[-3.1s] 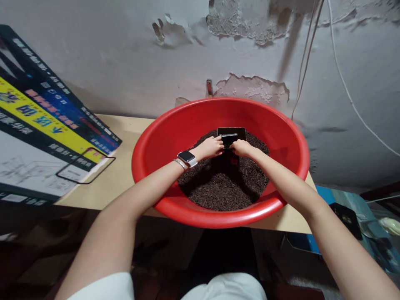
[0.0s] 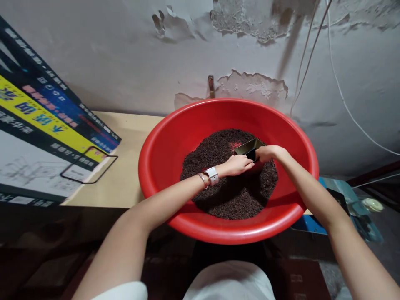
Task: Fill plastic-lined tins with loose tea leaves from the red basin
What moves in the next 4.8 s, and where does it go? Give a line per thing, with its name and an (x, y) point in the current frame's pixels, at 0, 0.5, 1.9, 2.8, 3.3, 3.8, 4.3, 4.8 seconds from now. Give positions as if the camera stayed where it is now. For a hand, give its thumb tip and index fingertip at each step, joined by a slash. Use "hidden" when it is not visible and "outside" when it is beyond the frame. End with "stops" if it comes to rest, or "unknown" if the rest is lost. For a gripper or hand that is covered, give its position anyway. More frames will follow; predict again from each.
red rectangular tin: (248, 154) (237, 156) (236, 161) stops
clear plastic liner bag: hidden hidden (233, 155) (243, 144) (238, 143) (239, 147) (240, 146) (238, 153)
left hand: (252, 164)/(247, 168) (232, 166)/(231, 167) (228, 149)/(229, 151) (240, 145)/(239, 145) (222, 145)/(227, 132) (227, 163)/(230, 135) (221, 159)/(228, 137) (223, 166)/(225, 148)
right hand: (261, 160)/(258, 164) (238, 154)/(243, 159) (235, 155)/(233, 149) (252, 134)/(257, 131) (256, 133)/(250, 135) (257, 142)/(255, 144) (261, 140)/(255, 138) (255, 156)/(252, 158)

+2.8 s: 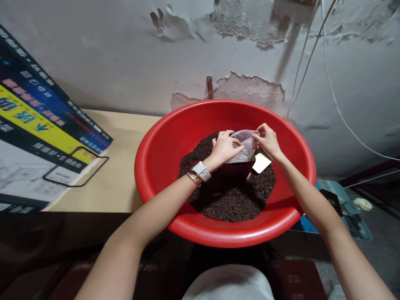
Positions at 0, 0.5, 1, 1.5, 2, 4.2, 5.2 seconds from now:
clear plastic liner bag: (243, 146) (238, 145) (239, 149) (240, 148) (237, 155) (238, 159) (239, 153)
left hand: (240, 146)/(239, 147) (222, 146)/(226, 134) (227, 164)/(229, 137) (221, 160)/(228, 139) (222, 168)/(224, 150) (219, 146)/(221, 146) (231, 167)/(233, 140)
right hand: (252, 136)/(256, 133) (256, 135)/(250, 137) (256, 144)/(253, 146) (261, 142)/(254, 139) (254, 158)/(251, 159) (241, 155)/(236, 156) (240, 206)/(232, 183)

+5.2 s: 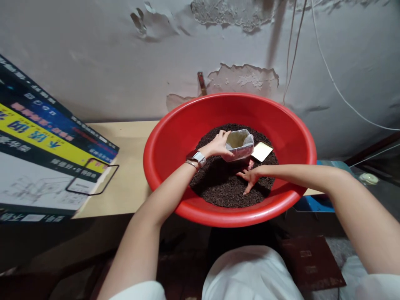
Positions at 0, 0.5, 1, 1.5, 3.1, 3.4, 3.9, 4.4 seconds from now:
left hand: (233, 158)/(232, 132) (223, 132)/(218, 121) (215, 125)/(213, 119) (213, 149)/(213, 139) unknown
right hand: (247, 194)/(237, 173) (235, 185)/(230, 179) (230, 135)/(227, 131) (236, 137)/(233, 135) (250, 125)/(246, 126) (251, 126)/(246, 127) (248, 128)/(245, 130) (248, 129)/(245, 131)

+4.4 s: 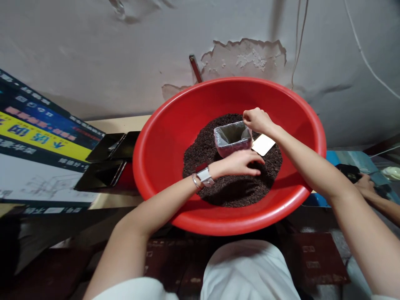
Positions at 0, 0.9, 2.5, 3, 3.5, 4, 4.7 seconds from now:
left hand: (260, 173)/(265, 165) (253, 189)/(262, 177) (232, 138)/(230, 144) (224, 124)/(228, 124) (216, 119)/(220, 119) (217, 132)/(219, 127) (217, 132)/(219, 128)

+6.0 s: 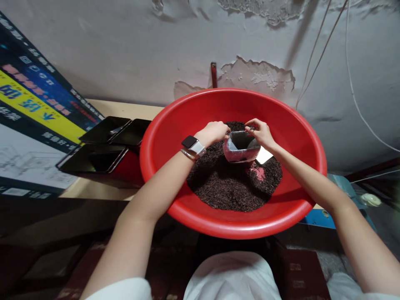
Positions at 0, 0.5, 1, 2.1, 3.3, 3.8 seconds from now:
left hand: (228, 138)/(230, 134) (228, 138)/(229, 134) (228, 137)/(228, 136) (242, 162)/(241, 160) (251, 140)/(255, 135) (250, 130)/(252, 126)
right hand: (245, 129)/(245, 127) (249, 209)/(219, 187) (237, 203)/(220, 188) (238, 130)/(241, 123) (252, 118)/(250, 112) (251, 119)/(250, 115)

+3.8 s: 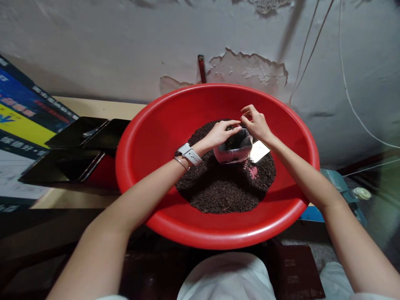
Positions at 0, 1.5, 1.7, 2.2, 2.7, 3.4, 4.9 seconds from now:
left hand: (240, 129)/(243, 124) (200, 135)/(201, 132) (202, 134)/(203, 131) (208, 136)/(211, 133) (206, 136)/(207, 134) (208, 140)/(208, 137) (220, 138)/(221, 132)
right hand: (242, 117)/(240, 113) (214, 207)/(185, 189) (204, 198)/(182, 174) (201, 192)/(193, 177) (207, 196)/(197, 181) (226, 136)/(226, 132) unknown

